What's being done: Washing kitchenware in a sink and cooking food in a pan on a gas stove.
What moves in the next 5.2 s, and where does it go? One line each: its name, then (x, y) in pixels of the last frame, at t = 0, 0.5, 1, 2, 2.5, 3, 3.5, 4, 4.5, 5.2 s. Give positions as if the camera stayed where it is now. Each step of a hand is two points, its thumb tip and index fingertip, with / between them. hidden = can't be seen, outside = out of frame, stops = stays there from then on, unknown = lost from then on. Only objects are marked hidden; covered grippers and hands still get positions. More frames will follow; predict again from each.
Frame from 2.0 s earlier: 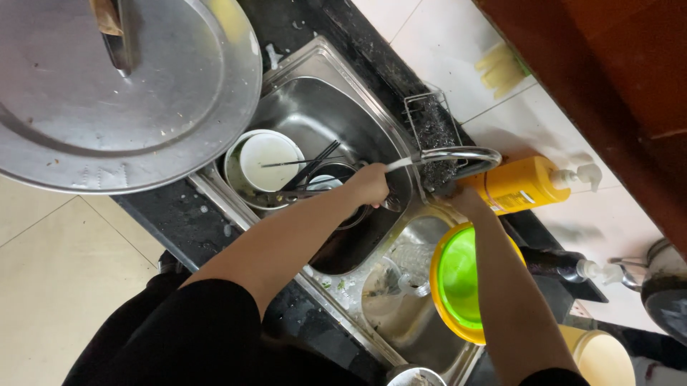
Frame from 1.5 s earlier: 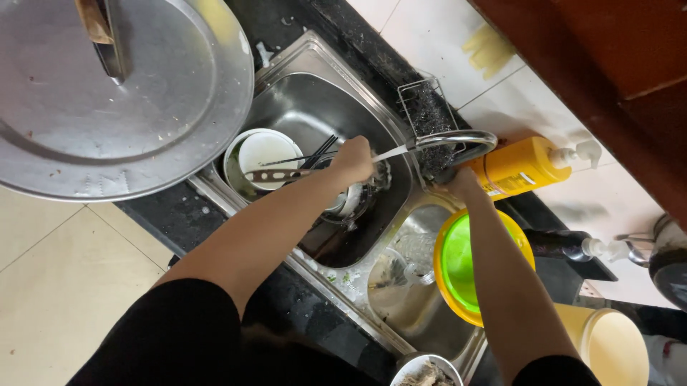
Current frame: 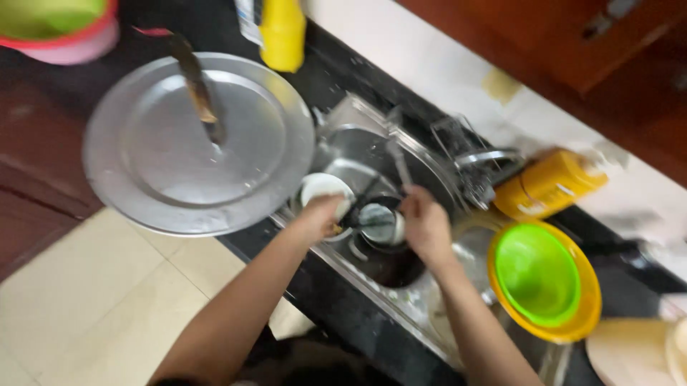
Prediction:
metal slotted spatula: (400, 163) (361, 181) (186, 232) hidden hidden hidden hidden hidden hidden outside
left hand: (342, 195)/(343, 200) (105, 366)/(118, 348) outside unknown
right hand: (410, 201)/(408, 190) (368, 213)/(366, 205) (221, 274)/(220, 267) outside outside outside unknown

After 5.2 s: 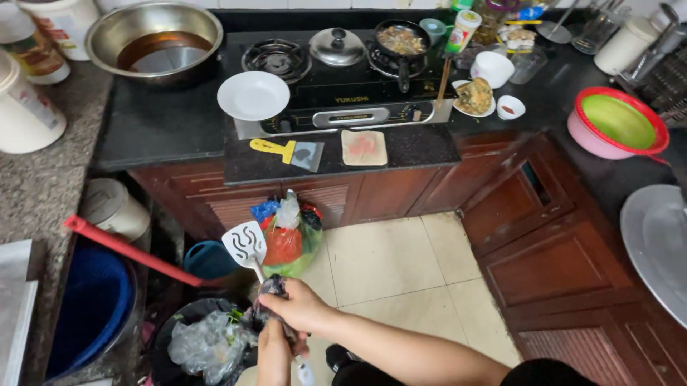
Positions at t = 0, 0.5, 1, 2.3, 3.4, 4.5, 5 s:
metal slotted spatula: (266, 287) (246, 281) (148, 306) (325, 229) outside (374, 3) (387, 4)
dark patterned rag: (273, 297) (275, 293) (341, 282) (328, 126) stops
small black frying pan: (401, 43) (401, 43) (401, 43) (401, 43) (401, 43) (368, 11) (365, 13)
left hand: (270, 315)/(289, 325) (258, 279)/(270, 290) (118, 301)/(133, 300) (313, 216)/(323, 219) (369, 84)/(362, 86) (374, 69)/(378, 77) (373, 70)/(377, 76)
right hand: (261, 300)/(263, 298) (277, 310)/(275, 287) (349, 282)/(347, 271) (371, 243)/(368, 236) outside outside outside

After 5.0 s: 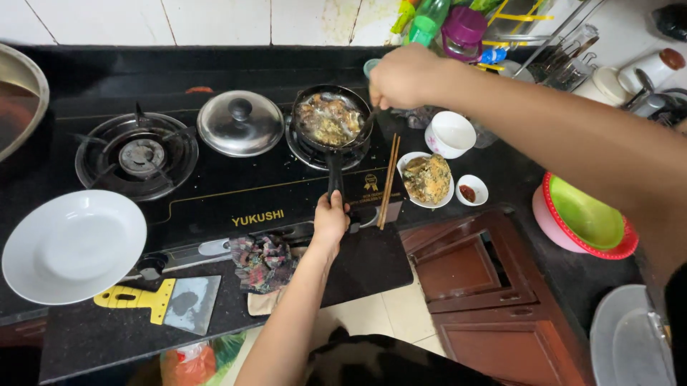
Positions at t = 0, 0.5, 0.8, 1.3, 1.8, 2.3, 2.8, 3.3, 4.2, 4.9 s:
metal slotted spatula: (368, 122) (379, 131) (374, 145) (375, 146) (368, 144) (360, 148) (366, 139) (386, 142) (372, 149) (359, 152)
small black frying pan: (332, 120) (332, 119) (330, 120) (333, 122) (322, 128) (322, 128) (334, 131) (338, 134) (329, 139) (320, 137)
frying fritter: (331, 120) (331, 120) (331, 120) (331, 120) (331, 120) (322, 130) (332, 134) (336, 137) (327, 139) (317, 137)
right hand: (390, 107)/(383, 106) (415, 124)/(414, 122) (404, 154)/(405, 150) (403, 152)/(406, 150) (399, 144)/(399, 140) (386, 152)/(389, 151) (390, 141)/(392, 137) (429, 135)/(426, 131) (404, 146)/(404, 141) (395, 150)/(396, 145)

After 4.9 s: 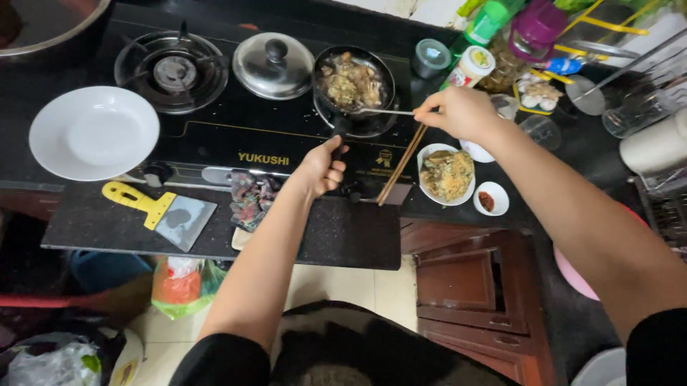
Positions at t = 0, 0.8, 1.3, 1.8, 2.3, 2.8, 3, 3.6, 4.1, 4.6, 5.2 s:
metal slotted spatula: (389, 112) (394, 109) (396, 109) (394, 119) (374, 114) (369, 119) (363, 118) (369, 125) (338, 106) (314, 105) (321, 101)
pair of wooden chopsticks: (401, 164) (401, 164) (401, 164) (401, 164) (401, 164) (401, 164) (401, 164) (415, 144) (445, 79) (388, 78) (364, 90)
frying fritter: (350, 83) (359, 78) (363, 81) (362, 79) (360, 72) (362, 70) (364, 67) (367, 69) (365, 71) (353, 71) (361, 75)
left hand: (341, 140)/(349, 152) (342, 139)/(349, 152) (335, 140)/(342, 154) (336, 142)/(342, 157) (335, 143)/(341, 157) (328, 139)/(329, 152) (319, 134)/(321, 142) (351, 137)/(353, 134) (341, 125)/(345, 129) (308, 119)/(313, 129) (319, 120)/(319, 121)
right hand: (427, 120)/(430, 115) (425, 124)/(428, 118) (419, 122)/(422, 118) (408, 135)/(409, 130) (390, 134)/(392, 129) (381, 146)/(383, 135) (381, 149)/(378, 135) (391, 194)/(383, 173) (444, 104)/(449, 94) (393, 104)/(385, 96) (364, 130)/(354, 133)

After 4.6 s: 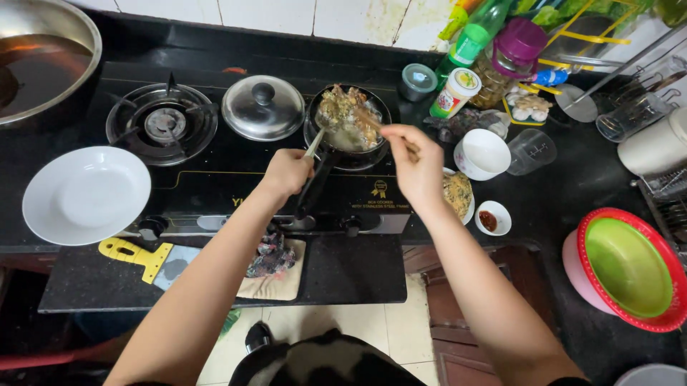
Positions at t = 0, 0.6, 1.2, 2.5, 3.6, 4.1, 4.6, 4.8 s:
metal slotted spatula: (313, 146) (320, 143) (327, 137) (318, 136) (324, 142) (320, 143) (322, 147) (323, 148)
pair of wooden chopsticks: (381, 129) (359, 136) (379, 146) (382, 143) (366, 148) (368, 146) (350, 146) (340, 151)
left hand: (310, 160)/(316, 169) (320, 162)/(321, 161) (318, 171)/(317, 170) (307, 169)/(307, 169) (309, 180)/(308, 178) (306, 180)/(306, 179) (311, 184)/(310, 182) (310, 184)/(309, 183)
right hand: (390, 140)/(381, 135) (364, 167)/(355, 171) (403, 177)/(410, 176) (391, 168)/(384, 167) (383, 166)/(375, 169) (399, 165)/(391, 166) (396, 166)/(389, 166) (381, 172)/(373, 173)

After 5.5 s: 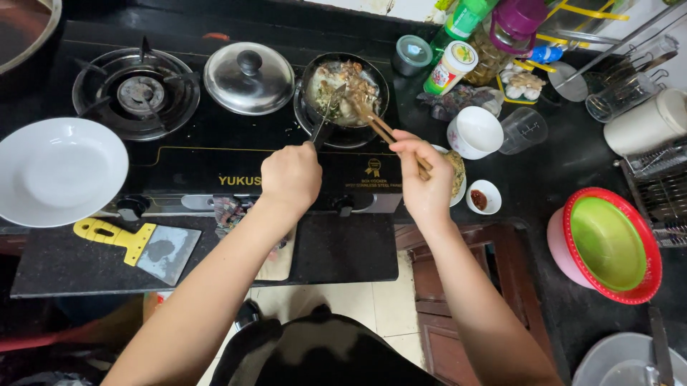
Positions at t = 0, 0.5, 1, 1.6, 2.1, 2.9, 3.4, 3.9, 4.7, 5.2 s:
metal slotted spatula: (322, 124) (321, 123) (319, 117) (313, 116) (316, 103) (319, 109) (321, 113) (340, 105) (335, 137) (347, 142)
pair of wooden chopsticks: (392, 139) (374, 136) (400, 132) (416, 138) (418, 76) (414, 85) (418, 94) (432, 149) (409, 158) (409, 158)
frying fritter: (346, 91) (345, 91) (346, 92) (359, 91) (367, 77) (371, 80) (376, 82) stops
left hand: (307, 160)/(306, 162) (307, 159)/(307, 159) (304, 155)/(304, 155) (302, 150)/(298, 149) (303, 146)/(305, 127) (304, 152)/(306, 131) (306, 154)/(306, 134) (314, 161)/(317, 131) (323, 186)/(322, 171) (328, 195)/(335, 200)
right hand: (403, 147)/(392, 147) (383, 147)/(373, 148) (412, 136)/(403, 137) (426, 138)/(418, 138) (432, 83)/(427, 79) (427, 86)/(420, 84) (430, 98)/(424, 96) (420, 177)/(417, 166) (362, 209)/(347, 199) (356, 222)/(337, 211)

